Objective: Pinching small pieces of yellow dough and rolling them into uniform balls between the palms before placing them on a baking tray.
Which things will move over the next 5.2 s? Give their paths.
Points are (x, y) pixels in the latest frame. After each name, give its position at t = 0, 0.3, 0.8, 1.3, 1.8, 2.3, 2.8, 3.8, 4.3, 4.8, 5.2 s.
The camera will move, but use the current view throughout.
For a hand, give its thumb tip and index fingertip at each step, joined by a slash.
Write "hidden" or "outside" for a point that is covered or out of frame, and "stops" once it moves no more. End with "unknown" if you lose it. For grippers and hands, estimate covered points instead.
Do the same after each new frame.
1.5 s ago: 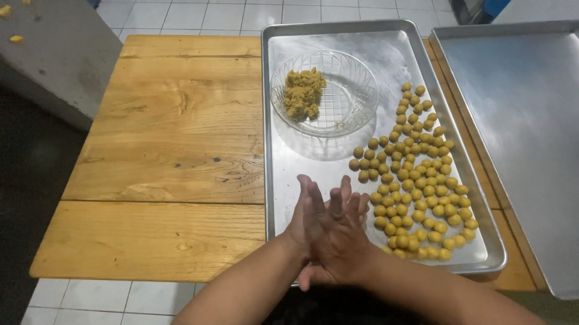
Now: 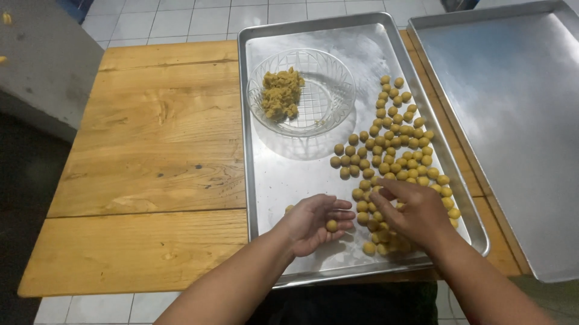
small yellow dough ball: (332, 226) (349, 202) hidden hidden hidden hidden hidden hidden hidden hidden hidden
small piece of yellow dough: hidden hidden hidden hidden hidden hidden hidden (316, 209) (297, 215) (273, 193) (274, 200)
left hand: (332, 197)/(352, 207) (348, 209)/(362, 193) (402, 115)/(391, 112) (391, 89)/(385, 88) (326, 157)/(326, 154) (286, 174)/(287, 164) (287, 176)/(289, 167) (286, 173)/(291, 166) (297, 169)/(333, 173) (262, 159)/(285, 150) (235, 163)/(291, 151)
right hand: (372, 199)/(376, 180) (402, 195)/(408, 183) (408, 197)/(410, 189) (407, 200)/(409, 187) (386, 207)/(386, 189) (304, 228)/(292, 217) (302, 223)/(300, 217) (318, 215)/(312, 207) (302, 212)/(295, 214) (312, 206)/(306, 200) (306, 220)/(307, 218)

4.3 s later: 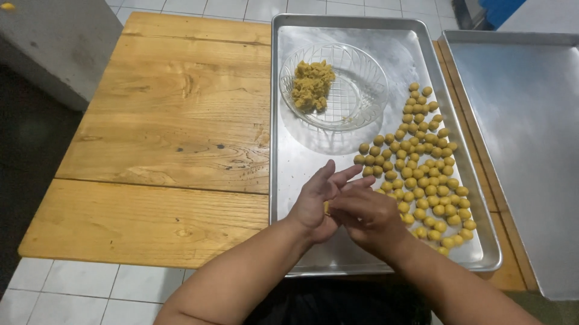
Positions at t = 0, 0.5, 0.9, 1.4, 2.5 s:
small piece of yellow dough: (327, 208) (297, 184) (301, 190) hidden hidden
left hand: (329, 162)/(358, 171) (292, 148)/(312, 142) (267, 148)/(324, 144) (306, 143)/(359, 145) (309, 158)/(375, 151)
right hand: (332, 206)/(326, 206) (339, 201)/(333, 194) (329, 214)/(329, 213) (329, 239)/(330, 163) (337, 219)/(372, 144)

